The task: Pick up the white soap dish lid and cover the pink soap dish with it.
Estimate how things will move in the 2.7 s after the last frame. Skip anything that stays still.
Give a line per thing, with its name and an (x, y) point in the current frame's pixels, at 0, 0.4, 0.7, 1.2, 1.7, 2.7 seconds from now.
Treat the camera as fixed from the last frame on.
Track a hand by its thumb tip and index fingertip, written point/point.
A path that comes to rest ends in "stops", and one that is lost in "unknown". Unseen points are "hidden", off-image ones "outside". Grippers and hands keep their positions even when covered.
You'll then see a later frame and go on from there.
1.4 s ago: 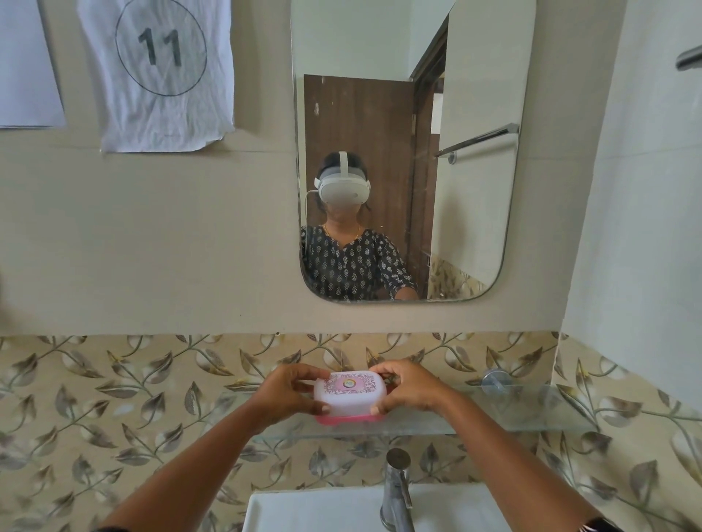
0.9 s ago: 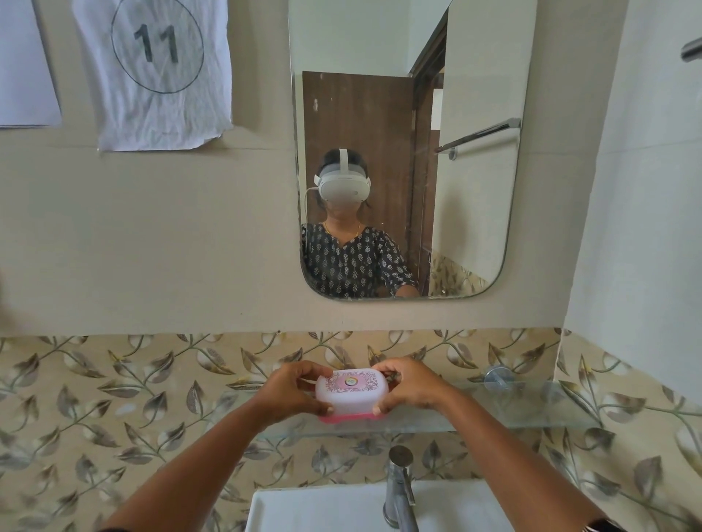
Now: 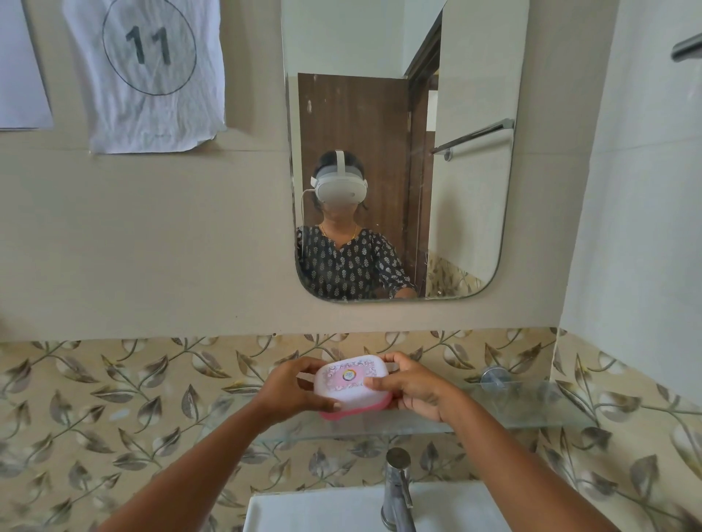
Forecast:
white patterned soap dish lid: (351, 380) (356, 379) (358, 380) (360, 369) (360, 376) (380, 385)
pink soap dish: (356, 409) (359, 409) (360, 411) (360, 397) (361, 402) (385, 412)
left hand: (341, 412)/(332, 370) (340, 384)/(341, 384) (341, 386)/(342, 382) (332, 380)/(329, 359) (340, 415)/(335, 372) (370, 417)/(348, 380)
right hand: (363, 386)/(369, 365) (371, 379)/(375, 360) (373, 383)/(378, 360) (378, 362)/(377, 344) (376, 373)/(372, 357) (395, 378)/(402, 384)

